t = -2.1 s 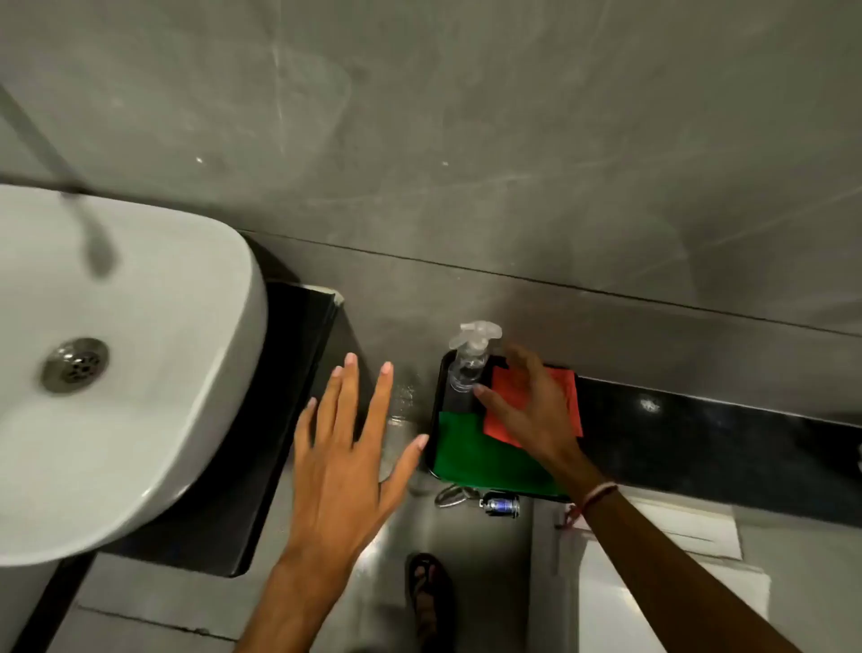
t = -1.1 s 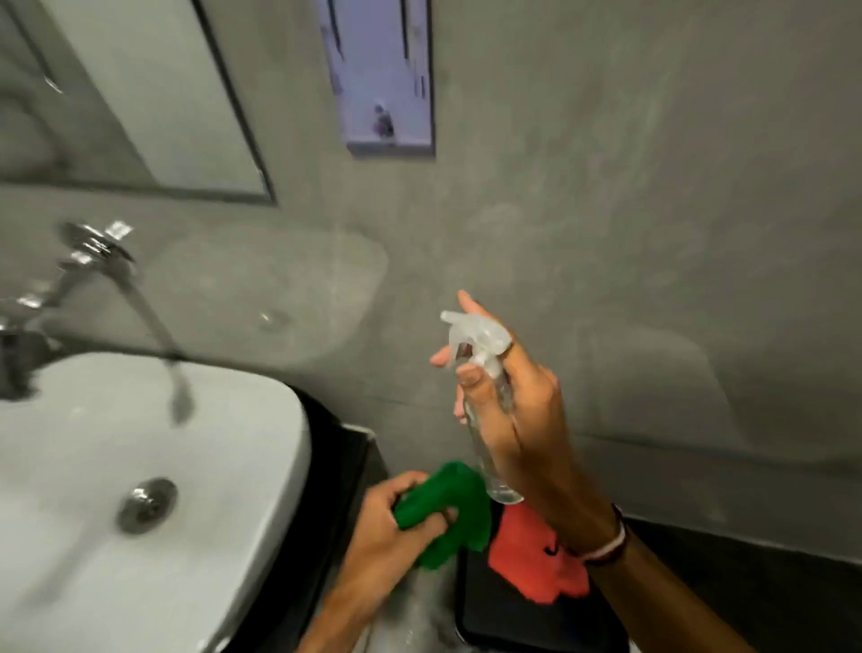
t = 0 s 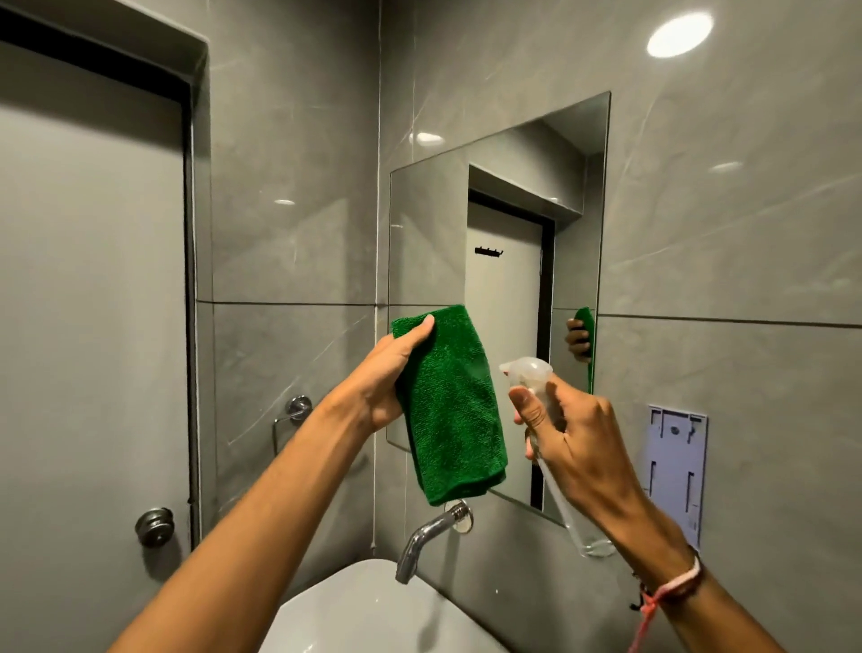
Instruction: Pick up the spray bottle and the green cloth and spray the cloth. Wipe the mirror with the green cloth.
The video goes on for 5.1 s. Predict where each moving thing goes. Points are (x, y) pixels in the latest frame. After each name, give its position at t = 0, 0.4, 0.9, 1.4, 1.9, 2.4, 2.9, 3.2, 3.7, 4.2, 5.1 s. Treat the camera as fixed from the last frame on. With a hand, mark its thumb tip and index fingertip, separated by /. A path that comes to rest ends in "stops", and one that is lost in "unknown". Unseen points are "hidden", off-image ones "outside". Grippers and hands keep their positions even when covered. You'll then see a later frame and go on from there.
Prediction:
clear spray bottle: (556, 458) (604, 536) outside outside outside hidden hidden hidden hidden hidden hidden
green cloth: (450, 404) (493, 429) (590, 617) outside outside (552, 509) (474, 358) (558, 165) (489, 152) (400, 294) (576, 189)
left hand: (440, 321)/(456, 341) (478, 345)/(495, 361) (561, 515)/(579, 525) (573, 624)/(593, 635) (556, 604)/(572, 612) (540, 422)/(560, 432) (426, 333)/(477, 318) (557, 148)/(553, 101) (481, 140)/(467, 113) (397, 300)/(386, 284) (606, 219)/(594, 171)
right hand: (523, 384)/(511, 386) (567, 466)/(566, 490) outside outside outside (558, 444)/(543, 448) (496, 267)/(515, 258) (635, 158)/(653, 119) (593, 213)/(608, 162) (587, 205)/(604, 151) (670, 176)/(682, 120)

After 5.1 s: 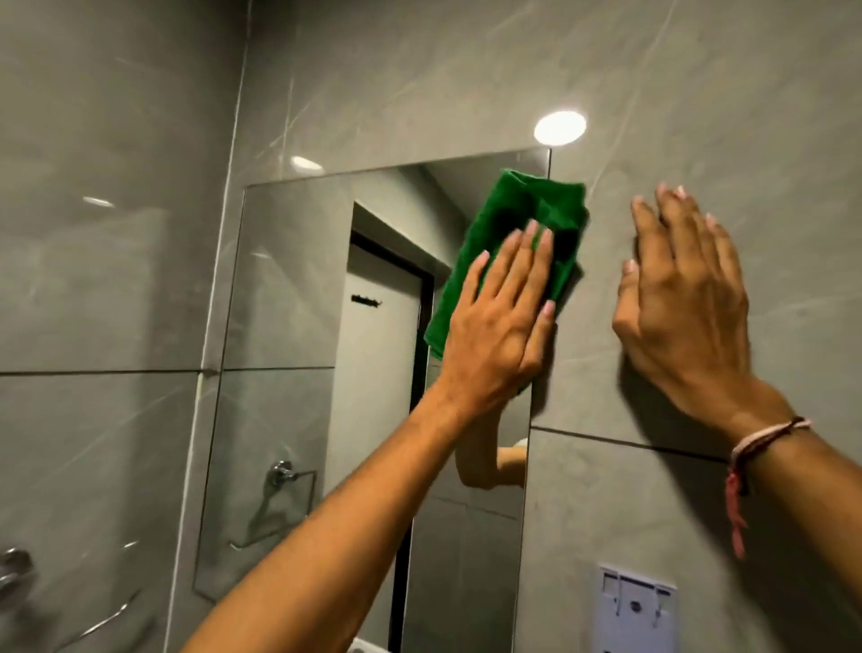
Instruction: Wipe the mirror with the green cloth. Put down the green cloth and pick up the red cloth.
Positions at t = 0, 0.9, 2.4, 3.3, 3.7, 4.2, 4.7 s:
green cloth: (512, 256) (528, 307) outside outside outside outside hidden
left hand: (546, 302)/(534, 237) (579, 332)/(549, 275) outside outside outside outside outside
right hand: (633, 262)/(648, 195) (684, 392)/(684, 321) outside outside outside outside outside

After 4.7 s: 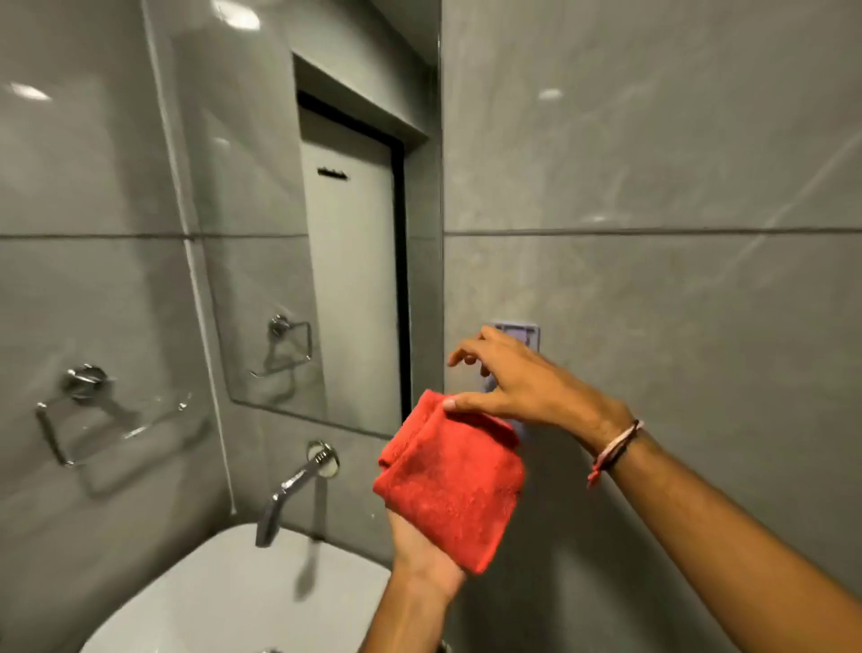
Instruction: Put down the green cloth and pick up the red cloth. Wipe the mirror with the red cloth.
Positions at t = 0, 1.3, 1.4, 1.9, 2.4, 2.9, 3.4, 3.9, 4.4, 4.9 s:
red cloth: (453, 479) outside (247, 12) (216, 243) (243, 358) (336, 44) (294, 259) (314, 375) (412, 169) (391, 403)
left hand: (446, 451)/(468, 433) outside (251, 4)/outside (211, 240)/(192, 231) (250, 316)/(239, 323) (359, 39)/outside (301, 270)/(287, 242) (320, 354)/(295, 352) (434, 198)/(428, 155) (410, 399)/(379, 376)
right hand: (443, 404)/(450, 369) (432, 76)/(456, 3) (426, 76)/(453, 2) (418, 70)/outside (459, 92)/(481, 27) (492, 77)/outside (464, 112)/(483, 48) (467, 106)/(484, 41) (465, 120)/(481, 59) (465, 122)/(480, 70)

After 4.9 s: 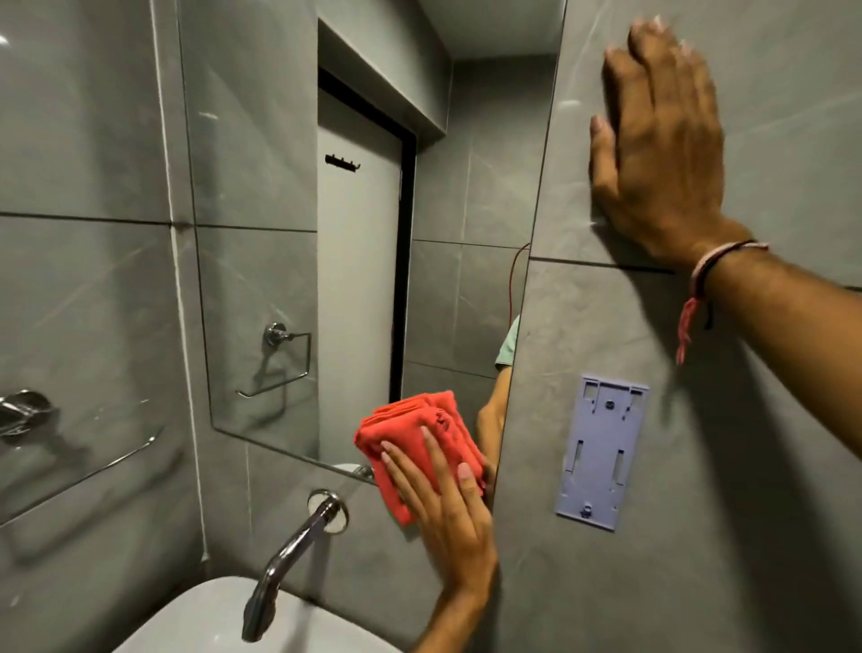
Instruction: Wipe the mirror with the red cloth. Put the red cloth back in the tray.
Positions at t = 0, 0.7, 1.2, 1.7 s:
red cloth: (422, 451) (570, 281) (839, 460) outside
left hand: (459, 460)/(419, 427) (565, 305)/(493, 234) (773, 478)/(748, 403) outside
right hand: (596, 113)/(621, 44) (596, 256)/(598, 243) outside outside

